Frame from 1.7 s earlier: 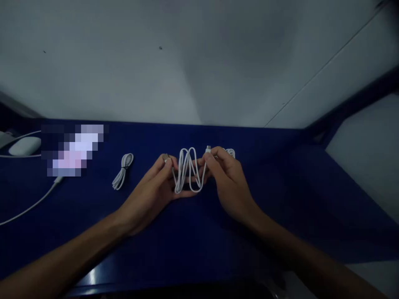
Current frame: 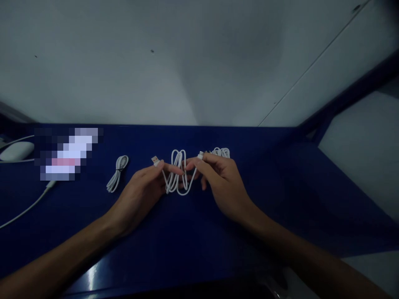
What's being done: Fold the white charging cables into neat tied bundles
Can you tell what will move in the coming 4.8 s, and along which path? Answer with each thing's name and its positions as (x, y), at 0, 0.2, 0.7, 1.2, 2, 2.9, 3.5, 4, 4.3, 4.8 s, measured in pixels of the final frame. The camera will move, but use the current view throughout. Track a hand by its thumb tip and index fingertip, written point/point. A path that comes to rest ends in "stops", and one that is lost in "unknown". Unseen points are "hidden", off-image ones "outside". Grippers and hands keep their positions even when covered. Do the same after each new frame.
left hand: (165, 162)/(184, 174) (164, 161)/(183, 174) (163, 159)/(182, 169) (164, 158)/(161, 184) (163, 154)/(177, 175) (157, 153)/(169, 172) (158, 152)/(170, 166) (160, 154)/(176, 157) (167, 158)/(178, 159) (167, 159)/(179, 155)
right hand: (193, 160)/(188, 174) (193, 159)/(187, 174) (189, 163)/(185, 181) (204, 149)/(195, 167) (189, 162)/(185, 176) (198, 154)/(189, 167) (188, 162)/(183, 178) (187, 163)/(177, 176) (187, 164)/(175, 176) (199, 153)/(187, 168)

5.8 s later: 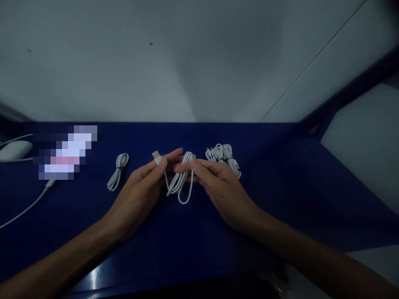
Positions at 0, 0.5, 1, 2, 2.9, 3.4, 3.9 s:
white USB charging cable: (180, 176) (188, 174) (187, 174) (187, 174) (187, 182) (190, 175) (189, 180)
left hand: (168, 155)/(184, 151) (165, 154)/(178, 153) (168, 159)/(176, 158) (177, 164)/(182, 158) (185, 179)/(181, 171) (178, 164)/(189, 160) (178, 165)/(187, 159)
right hand: (190, 158)/(174, 168) (194, 155)/(182, 174) (192, 157)/(179, 172) (193, 157)/(178, 173) (191, 158)/(188, 185) (196, 156)/(193, 179) (195, 165)/(204, 187)

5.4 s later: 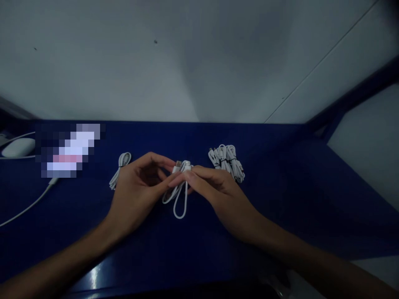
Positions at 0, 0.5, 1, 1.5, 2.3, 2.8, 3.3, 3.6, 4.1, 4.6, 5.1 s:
white USB charging cable: (180, 187) (187, 184) (191, 182) (189, 184) (186, 180) (186, 182) stops
left hand: (183, 177)/(176, 168) (180, 167)/(179, 163) (185, 174)/(184, 169) (183, 173)/(184, 170) (186, 174)/(184, 169) (184, 174)/(183, 167) (185, 174)/(183, 169) stops
right hand: (184, 172)/(165, 186) (191, 162)/(179, 179) (194, 161)/(181, 183) (192, 164)/(180, 184) (189, 163)/(179, 183) (194, 167)/(180, 182) (191, 169)/(179, 186) (189, 171)/(178, 188) stops

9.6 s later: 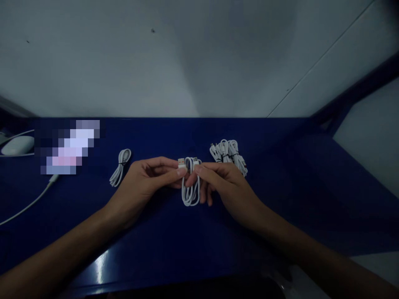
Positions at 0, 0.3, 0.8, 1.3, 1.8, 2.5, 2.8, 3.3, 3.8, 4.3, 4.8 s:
left hand: (186, 172)/(185, 169) (186, 173)/(185, 170) (186, 174)/(186, 170) (186, 172)/(185, 170) (187, 172)/(185, 170) (186, 167)/(191, 165) (176, 160)/(192, 157) (185, 170)/(182, 174) (189, 179)/(184, 174) stops
right hand: (192, 165)/(186, 188) (192, 164)/(186, 187) (192, 165)/(186, 187) (192, 165)/(186, 188) (193, 165)/(186, 189) (195, 164)/(188, 187) (210, 151)/(192, 178) (193, 170)/(199, 183) (189, 176)/(202, 186) (189, 174)/(200, 185) (187, 174)/(199, 185)

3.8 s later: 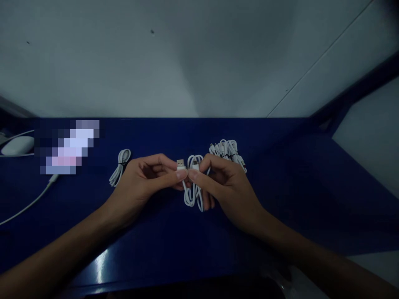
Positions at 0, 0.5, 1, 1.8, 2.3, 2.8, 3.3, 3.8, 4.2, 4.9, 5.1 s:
right hand: (188, 176)/(200, 186) (187, 174)/(198, 185) (185, 173)/(197, 185) (187, 174)/(197, 185) (187, 173)/(196, 184) (188, 170)/(196, 184) (191, 164)/(192, 184) (197, 161)/(189, 180) (198, 160)/(187, 177) (185, 172)/(196, 187) (186, 174)/(198, 188)

